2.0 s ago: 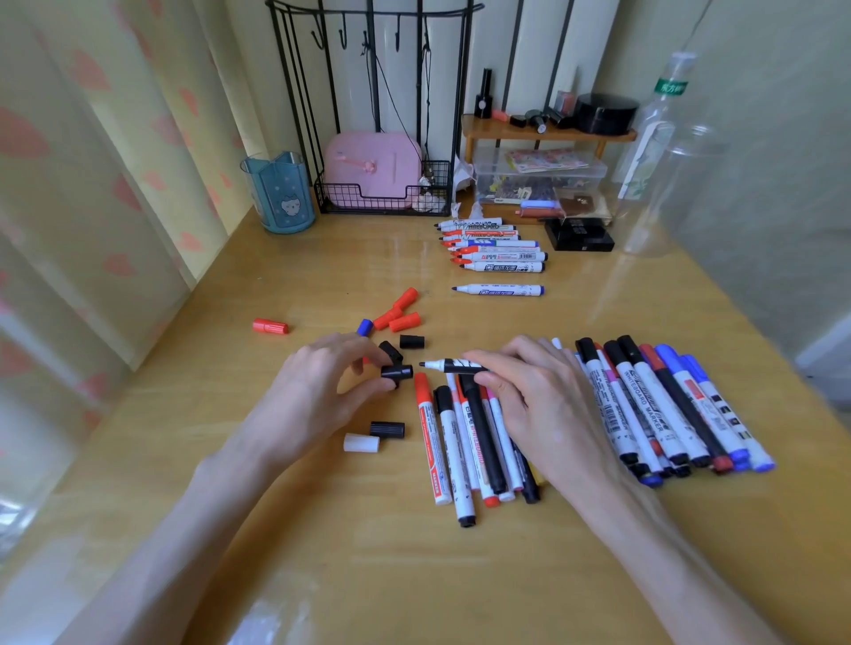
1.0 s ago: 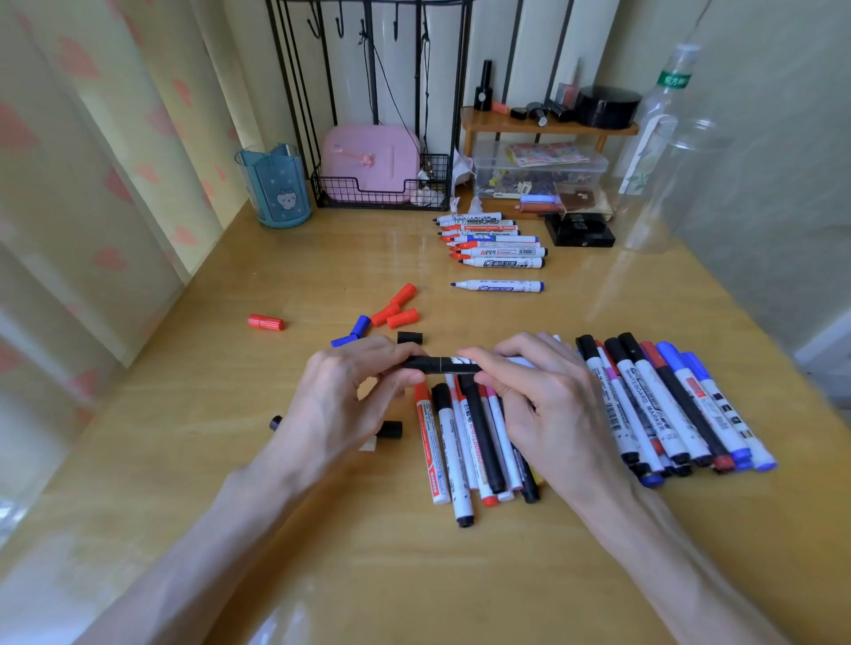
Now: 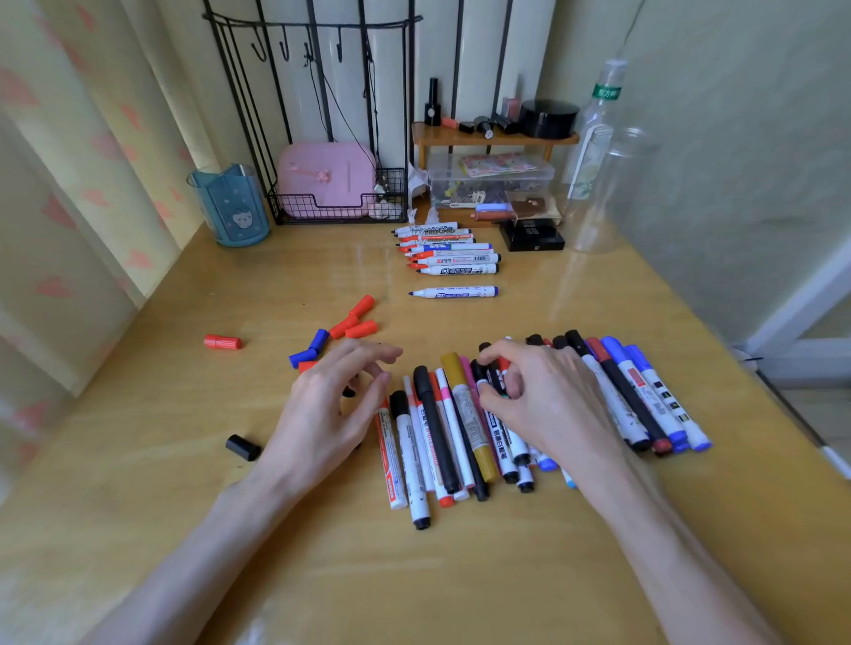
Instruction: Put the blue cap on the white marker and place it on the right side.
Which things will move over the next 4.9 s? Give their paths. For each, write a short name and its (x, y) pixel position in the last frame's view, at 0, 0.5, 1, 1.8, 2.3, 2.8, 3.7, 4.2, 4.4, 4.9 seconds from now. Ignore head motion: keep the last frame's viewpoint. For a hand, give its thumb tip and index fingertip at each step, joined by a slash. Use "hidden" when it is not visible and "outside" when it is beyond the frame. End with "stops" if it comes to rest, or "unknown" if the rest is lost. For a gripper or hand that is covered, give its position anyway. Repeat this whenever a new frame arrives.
white marker with blue print: (455, 291) (455, 291) (453, 309) (436, 356) (432, 360) (424, 363) (423, 375) (422, 377) (410, 372) (429, 360)
blue marker cap: (303, 356) hidden hidden (348, 354) (355, 360) (345, 352) (365, 381) (361, 383) (351, 375) (304, 379)
left hand: (384, 373)/(398, 355) (335, 344)/(350, 322) (293, 349)/(300, 338) (350, 356)/(345, 356) (354, 369)/(364, 358) (350, 356)/(352, 361) (380, 383)/(378, 372) (376, 381)/(377, 372) (361, 370)/(362, 376) (301, 369)/(300, 359)
right hand: (480, 378)/(480, 352) (438, 319)/(444, 278) (454, 313)/(456, 299) (443, 367)/(435, 350) (453, 374)/(434, 355) (453, 372)/(431, 360) (441, 379)/(425, 369) (443, 379)/(420, 365) (443, 376)/(410, 353) (462, 375)/(434, 349)

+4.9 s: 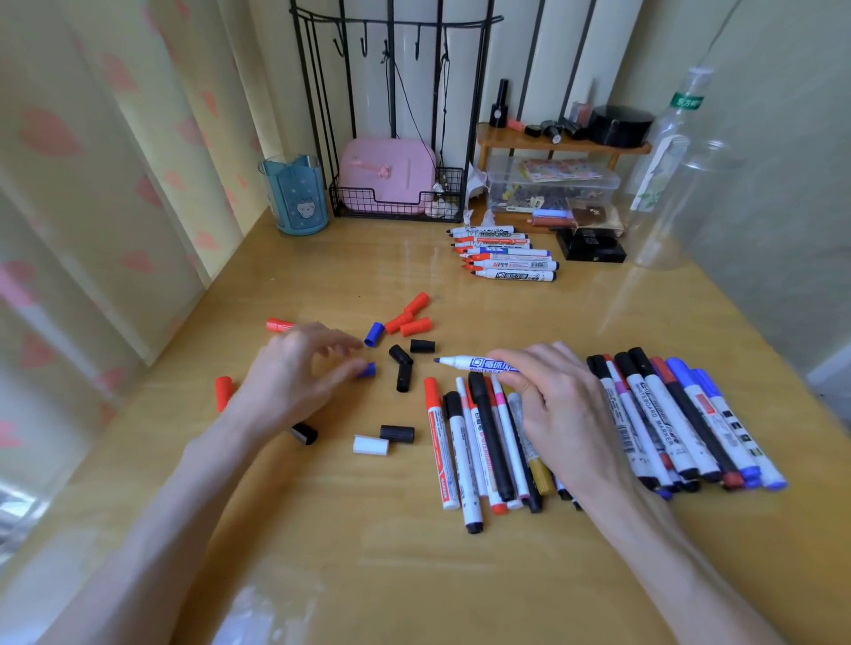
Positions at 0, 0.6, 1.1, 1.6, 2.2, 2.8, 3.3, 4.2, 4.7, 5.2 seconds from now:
white marker with blue print: (489, 364) (486, 363) (490, 359) (493, 362) (491, 357) (489, 368) (492, 370) (506, 351) (499, 356) (484, 366)
blue marker cap: (364, 371) (362, 372) (362, 372) (362, 372) (362, 372) (362, 372) (362, 372) (362, 372) (364, 376) (413, 369)
blue marker cap: (375, 334) (375, 334) (375, 334) (376, 331) (412, 349) (440, 364) (444, 367) (361, 333) (366, 371) (366, 371)
red marker cap: (225, 392) (217, 387) (400, 390) (389, 417) stops
left hand: (360, 360)/(359, 351) (238, 385)/(229, 372) (375, 396)/(380, 383) (386, 334)/(366, 325) (409, 356)/(411, 352) (436, 363)/(430, 365) (441, 366)/(431, 372) (356, 339)/(364, 331) (371, 388)/(362, 367) (419, 379)/(411, 369)
right hand: (520, 383)/(495, 354) (512, 382)/(489, 352) (517, 380)/(496, 347) (515, 377)/(496, 347) (510, 365)/(494, 344) (521, 378)/(493, 348) (538, 382)/(497, 350) (536, 365)/(512, 336) (525, 371)/(506, 342) (522, 377)/(490, 348)

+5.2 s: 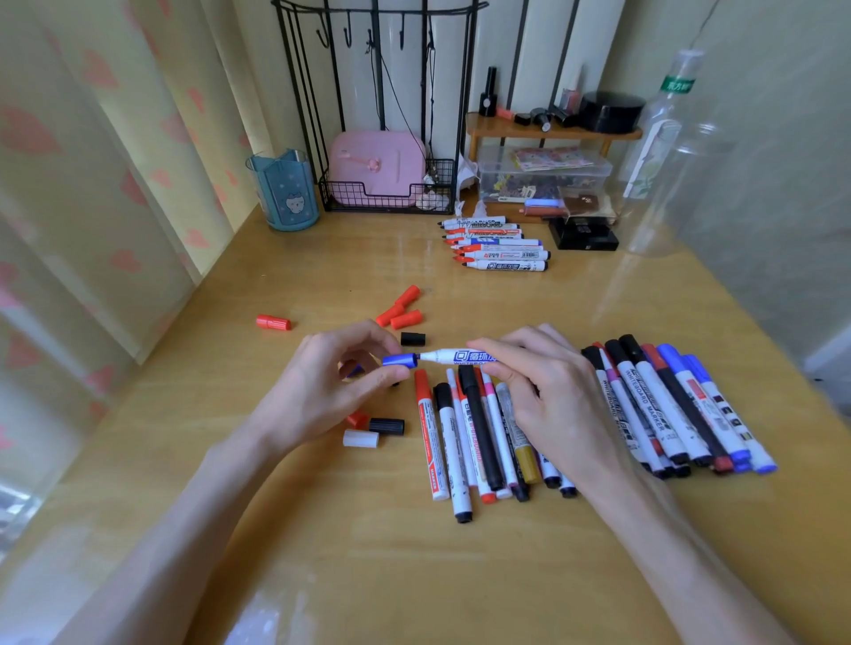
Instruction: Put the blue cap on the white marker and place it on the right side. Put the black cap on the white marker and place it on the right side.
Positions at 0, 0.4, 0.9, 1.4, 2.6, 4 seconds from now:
white marker with blue print: (472, 356) (471, 361) (474, 361) (480, 350) (555, 424) (538, 445)
blue marker cap: (399, 360) (415, 361) (427, 363) (423, 354) (521, 360) (523, 371)
left hand: (407, 371)/(398, 361) (425, 361)/(423, 355) (427, 357)/(427, 349) (438, 355)/(444, 346) (438, 373)/(455, 362) (373, 336)/(400, 322)
right hand: (511, 366)/(478, 338) (503, 373)/(476, 342) (527, 375)/(479, 344) (482, 357)/(473, 338) (523, 370)/(537, 379) (496, 279)/(497, 260)

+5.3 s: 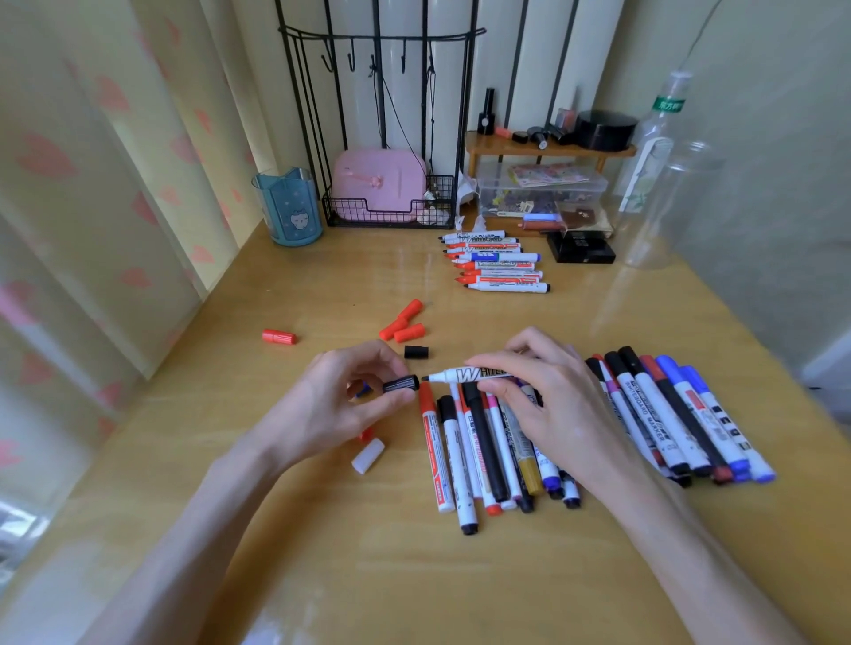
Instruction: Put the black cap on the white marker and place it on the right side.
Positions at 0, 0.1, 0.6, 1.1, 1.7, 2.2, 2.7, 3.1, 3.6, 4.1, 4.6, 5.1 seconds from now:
white marker with bold black lettering: (476, 374) (477, 377) (477, 378) (473, 382) (486, 375) (496, 363) (493, 358) (492, 361) (486, 377) (488, 378) (563, 361) (582, 428)
black marker cap: (400, 384) (403, 383) (420, 380) (415, 381) (395, 420) stops
black marker cap: hidden hidden hidden hidden (399, 386) (414, 365) (419, 357) (416, 356) (429, 375) (435, 377) (519, 325) (558, 357)
left hand: (410, 393)/(404, 384) (413, 391)/(407, 381) (430, 392)/(428, 376) (432, 387)/(430, 377) (399, 384)/(390, 369) (417, 376)/(401, 375) (422, 368)/(419, 356) (420, 373)/(414, 356) (432, 382)/(431, 369) (437, 381)/(439, 369) (447, 381)/(452, 349) (480, 383)/(487, 358)
right hand: (488, 385)/(473, 360) (483, 387)/(469, 360) (476, 385)/(470, 361) (472, 387)/(467, 370) (488, 384)/(486, 366) (500, 370)/(499, 353) (498, 366)/(496, 346) (497, 369)/(494, 347) (486, 386)/(477, 358) (488, 384)/(482, 359) (550, 360)/(555, 354) (552, 384)/(561, 356)

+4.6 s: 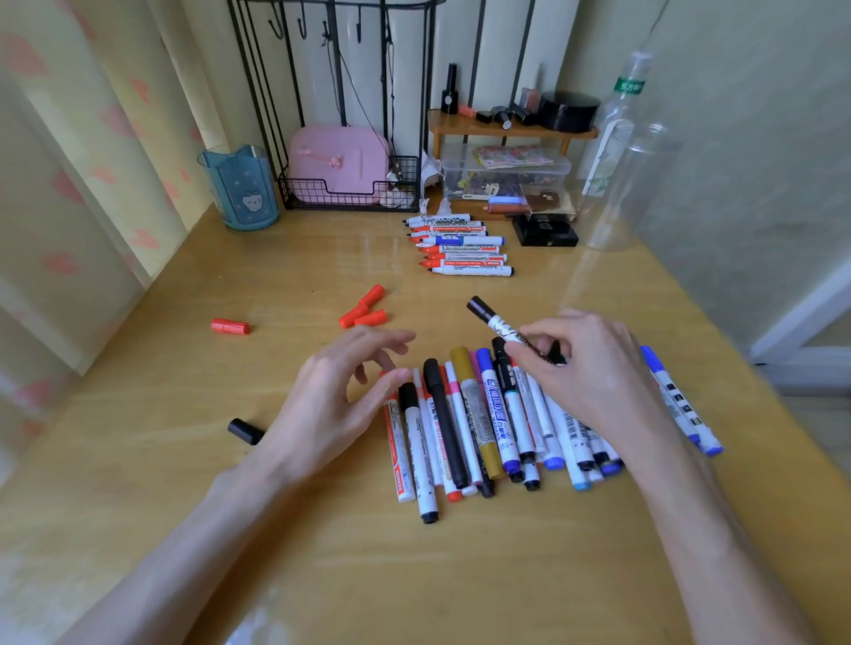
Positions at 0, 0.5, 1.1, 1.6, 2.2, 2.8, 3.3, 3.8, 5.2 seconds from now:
white marker with bold black lettering: (523, 343) (541, 410) (536, 412) (536, 412) (536, 412) hidden hidden hidden hidden
black marker cap: (480, 309) (520, 340) (521, 342) (521, 344) hidden hidden hidden hidden hidden
white marker with small black print: (472, 270) (472, 270) (472, 270) (472, 290) (464, 332) (454, 341) (452, 352) (454, 355) (470, 336)
black marker cap: (355, 349) (355, 349) (355, 349) (355, 349) (355, 352) (379, 349) (386, 352) (389, 356) (349, 395)
red-tipped whiteboard marker: (463, 263) (463, 263) (463, 263) (460, 277) (469, 316) stops
left hand: (406, 368)/(410, 334) (440, 369)/(447, 342) (381, 348)/(387, 322) (349, 337)/(350, 308) (354, 367)/(356, 345) (380, 357)/(383, 341) (392, 356)/(394, 346) (392, 358)/(400, 348) (373, 335)/(371, 324)
right hand: (511, 343)/(516, 337) (513, 367)/(523, 339) (458, 301)/(467, 262) (471, 293)/(474, 278) (466, 338)/(467, 325) (470, 349)/(464, 338) (479, 363)/(444, 334) (487, 366)/(445, 335) (498, 346)/(476, 319)

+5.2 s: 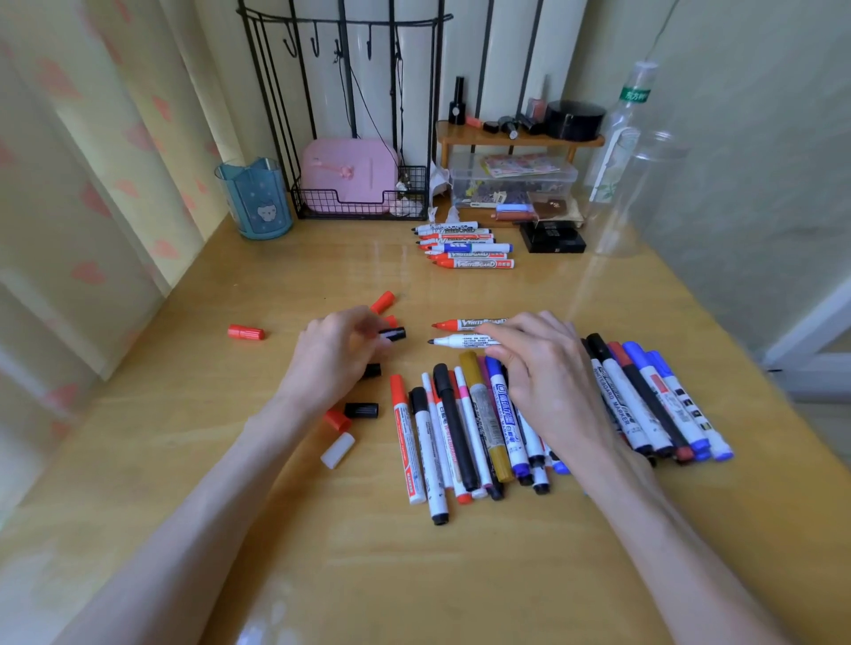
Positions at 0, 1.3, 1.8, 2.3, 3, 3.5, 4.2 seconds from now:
white marker with small black print: (479, 342) (455, 361) (467, 342) (452, 351) (459, 345) (454, 352) (455, 358)
black marker cap: (392, 334) (399, 361) (381, 355) (380, 368) (380, 368) hidden hidden
black marker cap: (255, 430) (255, 430) (255, 430) (255, 430) (335, 343) (383, 351) (398, 355)
left hand: (384, 340)/(381, 330) (399, 359)/(398, 363) (375, 360)/(381, 350) (289, 368)/(311, 366) (341, 350)/(338, 347) (380, 359)/(376, 354) (398, 355)/(399, 349)
right hand: (506, 351)/(484, 325) (469, 369)/(447, 344) (501, 358)/(474, 327) (476, 368)/(457, 335) (484, 359)/(465, 327) (484, 363)/(461, 334) (486, 368)/(449, 337)

